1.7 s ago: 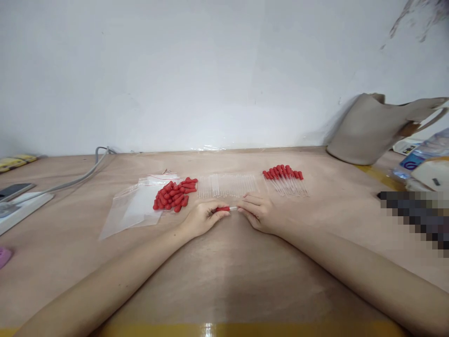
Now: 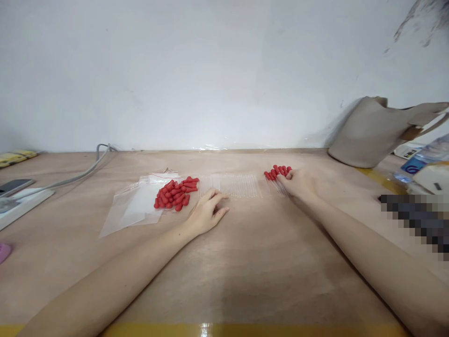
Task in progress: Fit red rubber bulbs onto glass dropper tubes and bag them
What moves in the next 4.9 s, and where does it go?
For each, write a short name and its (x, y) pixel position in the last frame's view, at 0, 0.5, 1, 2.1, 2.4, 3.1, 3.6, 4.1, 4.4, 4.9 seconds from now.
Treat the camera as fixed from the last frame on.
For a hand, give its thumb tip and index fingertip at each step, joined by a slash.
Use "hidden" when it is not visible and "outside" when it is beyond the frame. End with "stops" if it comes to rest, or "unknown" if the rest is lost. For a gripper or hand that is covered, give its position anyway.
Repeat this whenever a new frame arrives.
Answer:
red rubber bulb: hidden hidden hidden (201, 171) (219, 200) (220, 201) (225, 212) (220, 207) (221, 209) (222, 212)
clear glass dropper tube: hidden hidden (262, 184) (239, 202) (238, 202) (235, 203) (237, 213) (235, 208) (236, 208) (236, 212)
left hand: (227, 208)/(231, 200) (227, 208)/(230, 203) (216, 197)/(214, 196) (203, 171)/(203, 170) (219, 198)/(219, 199) (226, 206)/(225, 201) (226, 213)/(230, 214) (227, 212)/(228, 207) (227, 213)/(230, 209) (228, 216)/(230, 212)
right hand: (281, 176)/(287, 184) (268, 181)/(273, 188) (266, 186)/(270, 188) (246, 204)/(240, 204) (247, 205)/(242, 205) (242, 208)/(238, 206) (243, 211)/(237, 213) (243, 210)/(239, 210) (244, 209)/(241, 210) (242, 212)/(241, 216)

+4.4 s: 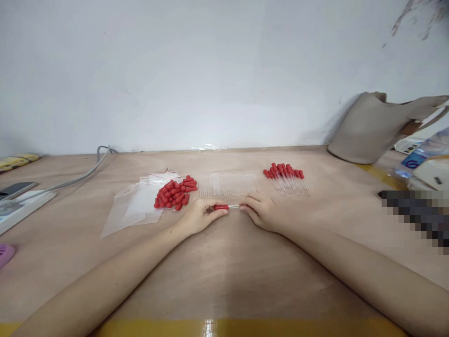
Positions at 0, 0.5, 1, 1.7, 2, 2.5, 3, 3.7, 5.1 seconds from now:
red rubber bulb: (221, 207) (221, 210) (222, 212) (246, 176) hidden hidden hidden hidden hidden
clear glass dropper tube: (236, 206) (236, 210) (235, 211) (257, 185) hidden hidden hidden hidden hidden
left hand: (227, 211)/(230, 207) (228, 215)/(230, 210) (228, 216)/(231, 212) (224, 209)/(227, 198) (225, 209)/(228, 204) (225, 210)/(227, 208) (225, 209)/(227, 209) (192, 175)/(190, 177) (223, 204)/(214, 205)
right hand: (243, 207)/(241, 208) (241, 210)/(241, 214) (236, 211)/(240, 219) (256, 186)/(260, 193) (274, 174)/(277, 180) (270, 175)/(276, 183) (260, 183)/(264, 188) (246, 197)/(241, 193) (246, 202)/(242, 202)

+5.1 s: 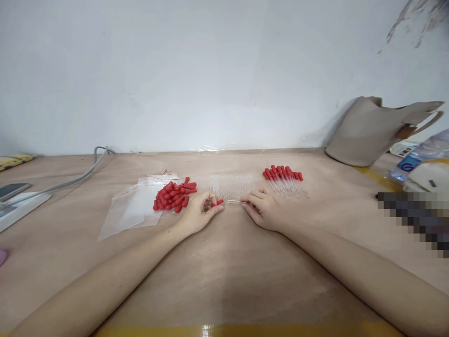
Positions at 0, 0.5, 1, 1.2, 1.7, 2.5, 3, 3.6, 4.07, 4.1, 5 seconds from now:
red rubber bulb: (218, 202) (218, 202) (222, 207) (222, 209) (222, 209) (222, 207) (223, 211) (232, 193) (289, 175) (289, 175) hidden
left hand: (223, 206)/(214, 207) (225, 206)/(222, 201) (224, 210)/(226, 210) (225, 211)/(228, 214) (226, 212)/(228, 213) (229, 211)/(230, 209) (229, 214)/(231, 213) (224, 210)/(225, 192) (225, 211)/(228, 204) (225, 211)/(228, 205) (225, 211)/(227, 210)
right hand: (246, 205)/(242, 204) (241, 208)/(237, 206) (240, 209)/(235, 210) (241, 209)/(235, 210) (242, 207)/(237, 210) (242, 207)/(240, 209) (239, 209)/(241, 216) (249, 198)/(248, 204) (281, 176)/(285, 181) (281, 176)/(285, 182) (258, 184)/(261, 189)

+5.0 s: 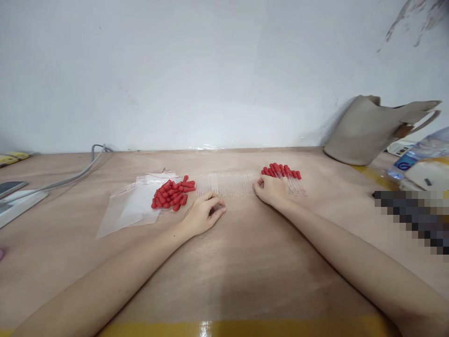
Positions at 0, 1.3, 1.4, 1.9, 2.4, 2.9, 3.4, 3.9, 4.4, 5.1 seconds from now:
red rubber bulb: (185, 178) hidden hidden (220, 197) (220, 200) (222, 201) (223, 207) stops
clear glass dropper tube: hidden (246, 184) (246, 183) (238, 195) (235, 199) (234, 202) (236, 207) stops
left hand: (224, 209)/(225, 208) (188, 179)/(187, 176) (188, 175)/(188, 172) (224, 200)/(217, 200) (225, 202)/(226, 199) (225, 203)/(226, 205) (228, 210)/(229, 209) (228, 209)/(229, 205) (229, 211)/(230, 209) (227, 209)/(228, 199)
right hand: (257, 183)/(260, 188) (253, 187)/(251, 187) (251, 189)/(246, 187) (248, 199)/(240, 195) (244, 203)/(238, 201) (241, 206)/(237, 208) (244, 205)/(241, 208) (243, 205)/(242, 207) (239, 208)/(238, 211) (241, 205)/(242, 209)

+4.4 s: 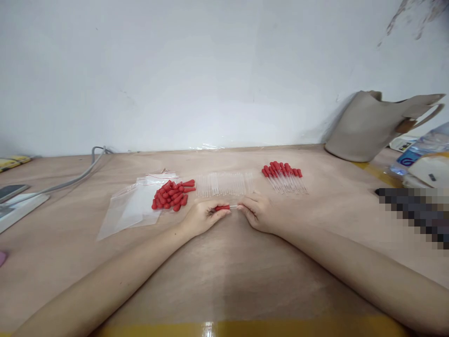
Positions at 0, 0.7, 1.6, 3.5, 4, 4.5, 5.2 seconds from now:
clear glass dropper tube: hidden hidden hidden hidden hidden (251, 179) (239, 195)
pile of red rubber bulbs: (172, 194) (172, 194) (172, 194) hidden (193, 191) (189, 191) (189, 191)
stack of clear plastic zip bags: (135, 204) (135, 204) (135, 204) hidden (149, 195) (153, 199) (153, 199)
left hand: (229, 211)/(230, 208) (228, 208)/(228, 198) (227, 209)/(230, 201) unknown
right hand: (240, 207)/(239, 210) (242, 204)/(242, 208) (273, 175)/(280, 183) (256, 181)/(259, 187) (265, 186)/(265, 189) (257, 181)/(258, 182) (249, 197)/(240, 196)

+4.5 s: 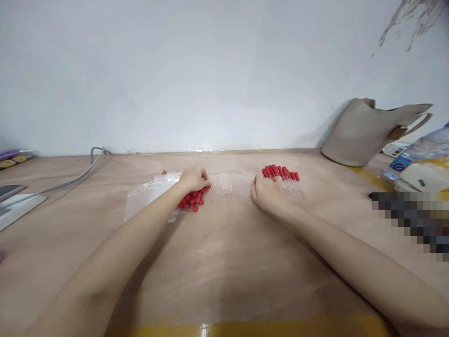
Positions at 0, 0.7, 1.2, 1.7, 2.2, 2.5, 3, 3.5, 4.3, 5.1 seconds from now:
clear glass dropper tube: (250, 182) (237, 198) (234, 200) (232, 206) (234, 210) (233, 204) (232, 211) (233, 210) (235, 210) hidden
left hand: (211, 183)/(207, 182) (222, 207)/(218, 209) (221, 205)/(215, 203) (223, 209)/(225, 209) (225, 215)/(228, 215) (224, 210)/(225, 204) (225, 215)/(226, 211) (226, 215)/(223, 213) (223, 209)/(228, 207) (222, 216)/(227, 213)
right hand: (255, 184)/(256, 185) (247, 200)/(238, 198) (243, 204)/(240, 205) (240, 209)/(234, 211) (242, 210)/(237, 212) (241, 207)/(238, 206) (238, 212)/(237, 213) (238, 212)/(239, 214) (242, 209)/(241, 213) (264, 182)/(270, 190)

